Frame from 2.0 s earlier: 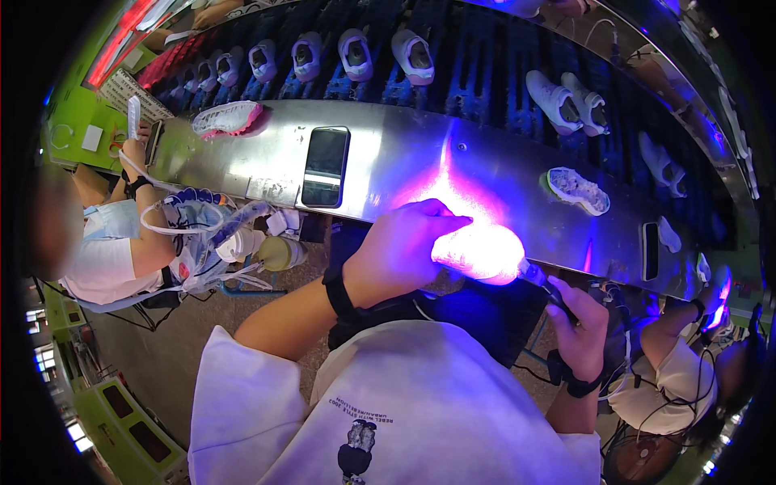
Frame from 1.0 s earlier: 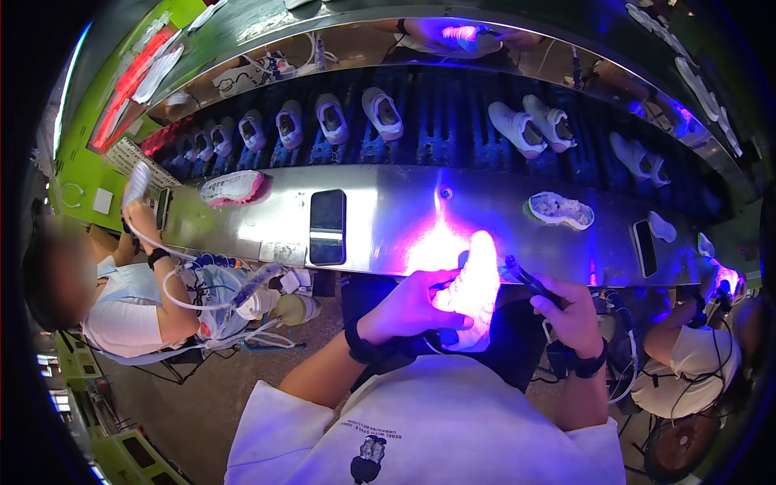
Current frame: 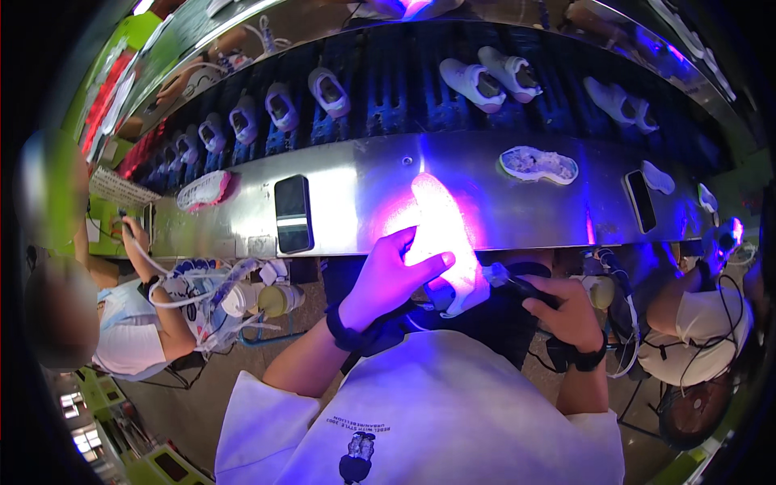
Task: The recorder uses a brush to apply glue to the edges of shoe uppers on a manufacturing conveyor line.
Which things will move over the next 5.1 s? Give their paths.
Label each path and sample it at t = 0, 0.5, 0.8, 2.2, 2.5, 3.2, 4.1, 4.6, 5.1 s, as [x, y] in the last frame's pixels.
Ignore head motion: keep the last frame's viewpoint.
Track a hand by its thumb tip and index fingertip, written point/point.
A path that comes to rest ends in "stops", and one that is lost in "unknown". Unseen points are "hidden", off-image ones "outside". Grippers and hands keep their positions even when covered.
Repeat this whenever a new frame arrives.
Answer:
black glue brush with hose: [524, 287] [520, 281] [499, 263] [501, 253] [546, 200] [565, 220] [574, 218] [581, 227] [567, 220]
white shoe upper on last: [446, 245] [431, 248] [421, 261] [390, 203] [390, 146] [353, 88] stops
white shoe upper on last: [472, 85] [472, 85] [472, 85] [472, 85] [472, 85] [449, 90] [397, 85] stops
white shoe upper on last: [510, 73] [510, 73] [510, 73] [510, 73] [510, 73] [510, 73] [510, 73] [497, 76] [476, 198]
left hand: [449, 259]/[444, 240] [414, 241]/[421, 246] [384, 239]/[416, 258] [388, 235]/[375, 175] [382, 138]/[378, 143] [426, 50]/[420, 43] [483, 66]/[470, 54] [494, 84]/[485, 83] [481, 233]/[462, 176]
right hand: [529, 304]/[523, 277] [526, 301]/[522, 270] [517, 283]/[505, 247] [506, 274]/[504, 244] [548, 233]/[552, 208] [563, 248]/[566, 227] [571, 246]/[575, 223] [576, 255]/[582, 233] [569, 246]/[573, 216]

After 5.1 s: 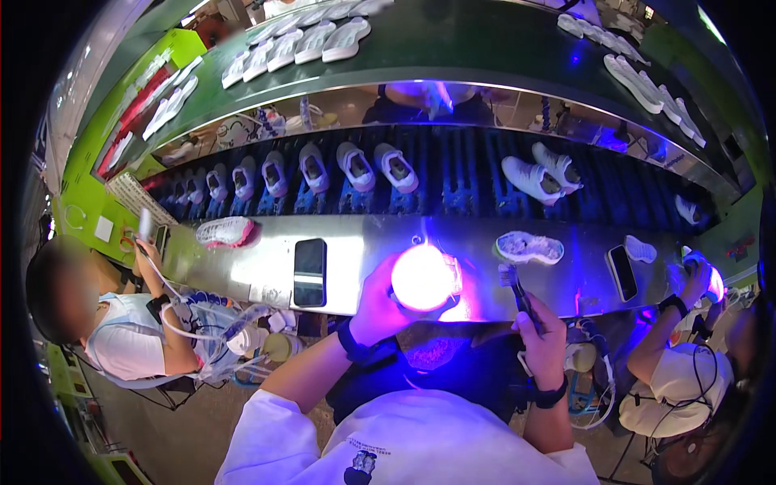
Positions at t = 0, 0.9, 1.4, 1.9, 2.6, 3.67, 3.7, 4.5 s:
black glue brush with hose: [520, 295] [513, 354] [525, 349] [515, 362] [530, 340] [507, 342] [507, 344] [534, 350]
white shoe upper on last: [424, 279] [458, 332] [469, 324] [457, 324] [462, 331] [451, 327] [449, 327] [468, 317]
left hand: [438, 305]/[425, 259] [444, 337]/[465, 329] [447, 324]/[474, 313] [435, 330]/[460, 304] [446, 349]/[459, 313] [456, 341]/[456, 327] [455, 340]/[454, 326] [467, 311]/[466, 313]
right hand: [521, 317]/[526, 291] [509, 371]/[508, 346] [526, 365]/[522, 343] [513, 376]/[509, 357] [531, 354]/[528, 329] [509, 357]/[508, 333] [509, 361]/[507, 337] [536, 365]/[536, 343]

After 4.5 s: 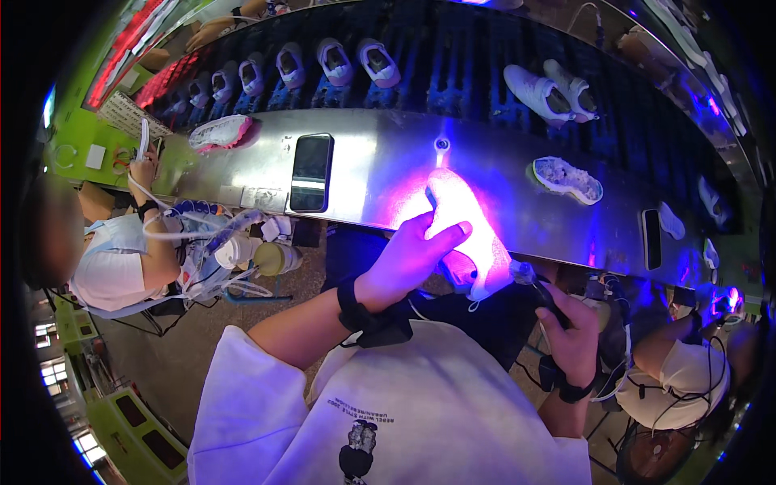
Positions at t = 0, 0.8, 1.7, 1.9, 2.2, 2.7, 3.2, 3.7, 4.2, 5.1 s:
black glue brush with hose: [542, 293] [528, 249] [526, 273] [535, 261] [572, 234] [545, 257] [533, 273] [551, 254] [552, 236] [575, 242]
white shoe upper on last: [468, 235] [449, 239] [456, 247] [473, 240] [488, 237] [465, 239] [453, 232] [396, 167] [422, 122] [383, 60]
white shoe upper on last: [537, 95] [537, 95] [537, 95] [537, 95] [537, 95] [537, 95] [537, 95] [537, 95] [537, 95] [494, 80]
left hand: [468, 226]/[467, 229] [417, 211]/[442, 227] [431, 226]/[478, 264] [445, 228]/[463, 222] [486, 270]/[486, 208] [463, 272]/[464, 205] [453, 265]/[456, 203] [342, 194]/[392, 134] [416, 115]/[412, 100] [507, 95]/[511, 87]
right hand: [541, 313]/[546, 285] [541, 271]/[536, 233] [522, 289]/[526, 259] [541, 279]/[546, 251] [574, 262]/[584, 225] [544, 279]/[548, 242] [531, 291]/[535, 257] [548, 283]/[560, 252] [551, 260]/[552, 251] [569, 267]/[575, 251]

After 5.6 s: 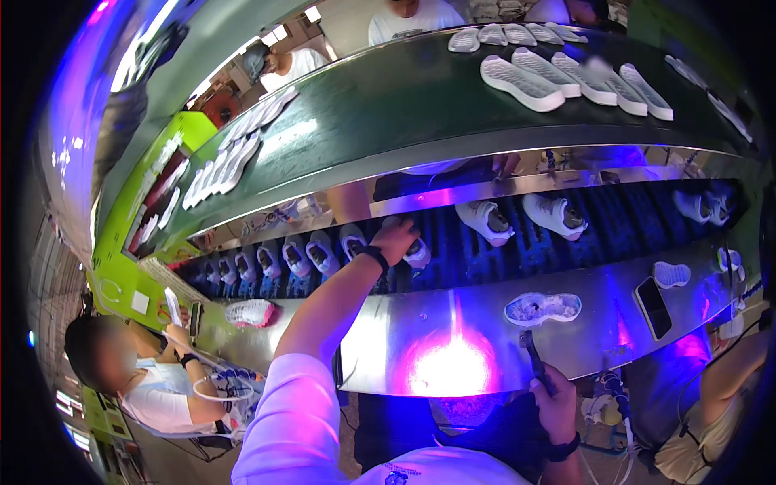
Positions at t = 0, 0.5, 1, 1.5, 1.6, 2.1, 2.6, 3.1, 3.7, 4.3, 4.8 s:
black glue brush with hose: [535, 359] [558, 357] [545, 367] [544, 385] [543, 396] [514, 388] [532, 420] [541, 420] [540, 426] [554, 410] [552, 397]
white shoe upper on last: [411, 246] [393, 244] stops
white shoe upper on last: [485, 221] [488, 226] [456, 334] [439, 358] [431, 371] [435, 441] [464, 430] [468, 417] [456, 404] [459, 406] [484, 400]
left hand: [405, 245]/[418, 236] [486, 225]/[501, 205] [430, 346]/[454, 343] [449, 371]/[442, 338] [446, 391]/[440, 346] [431, 432]/[447, 430] [455, 425]/[475, 421] [450, 409]/[476, 403] [443, 407]/[461, 379] [447, 410]/[458, 378] [482, 428]/[482, 384]
right hand: [537, 384]/[540, 366] [554, 384]/[560, 367] [547, 390]/[552, 373] [544, 408]/[549, 386] [544, 418]/[549, 396] [521, 412]/[524, 388] [536, 436]/[535, 416] [542, 435]/[540, 417] [537, 443]/[537, 424] [558, 428]/[556, 408] [553, 411]/[550, 394]

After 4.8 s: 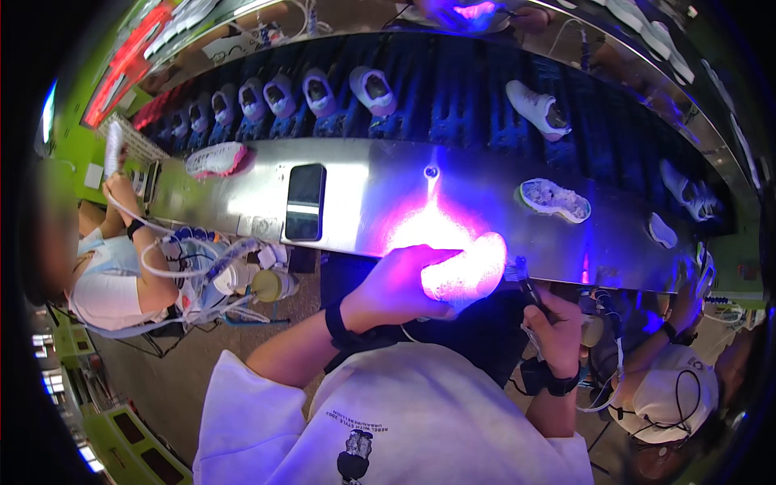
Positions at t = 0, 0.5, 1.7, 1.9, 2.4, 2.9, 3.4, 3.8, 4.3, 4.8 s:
black glue brush with hose: [530, 292] [523, 278] [533, 314] [533, 304] [523, 281] [505, 289] [509, 282] [541, 249] [509, 294] [492, 299]
white shoe upper on last: [464, 273] [448, 283] [464, 259] [450, 268] [385, 278] [402, 272] [489, 241] [515, 271] [471, 261] [460, 198]
left hand: [451, 311]/[456, 257] [458, 318]/[451, 267] [466, 252]/[465, 248] [448, 257]/[462, 274] [411, 258]/[437, 273] [417, 271]/[442, 291] [463, 260]/[463, 223] [476, 306]/[473, 230] [428, 244]/[459, 241] [422, 184]/[440, 187]
right hand: [529, 308]/[527, 288] [525, 302]/[524, 275] [531, 335]/[536, 313] [534, 326]/[539, 299] [521, 303]/[518, 270] [500, 305]/[501, 280] [517, 299]/[520, 275] [557, 274]/[561, 248] [518, 312]/[519, 285] [500, 317]/[504, 290]

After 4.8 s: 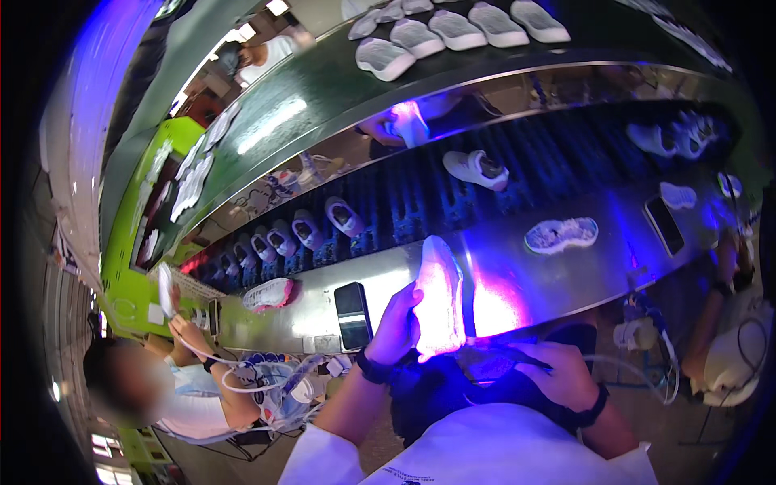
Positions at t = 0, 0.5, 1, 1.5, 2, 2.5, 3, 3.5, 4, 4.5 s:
black glue brush with hose: [515, 355] [570, 305] [558, 281] [574, 293] [589, 262] [590, 244] [599, 232] stops
white shoe upper on last: [439, 298] [389, 206] stops
white shoe upper on last: [475, 170] [475, 170] [485, 172] [436, 188] [426, 186] stops
left hand: [419, 288]/[440, 280] [399, 191]/[385, 200] [467, 174]/[481, 151] [414, 186]/[433, 175] [416, 273]/[420, 276] [429, 282]/[429, 285] [442, 272]/[444, 274] [440, 266]/[441, 269] [450, 269]/[452, 271] [442, 276]/[446, 277]
right hand: [522, 370]/[519, 346] [575, 328]/[577, 305] [567, 303]/[569, 283] [583, 314]/[586, 295] [598, 281]/[602, 260] [609, 274]/[618, 273] [635, 294]/[642, 319] [595, 294]/[596, 301] [560, 240]/[563, 253] [570, 237]/[570, 252]

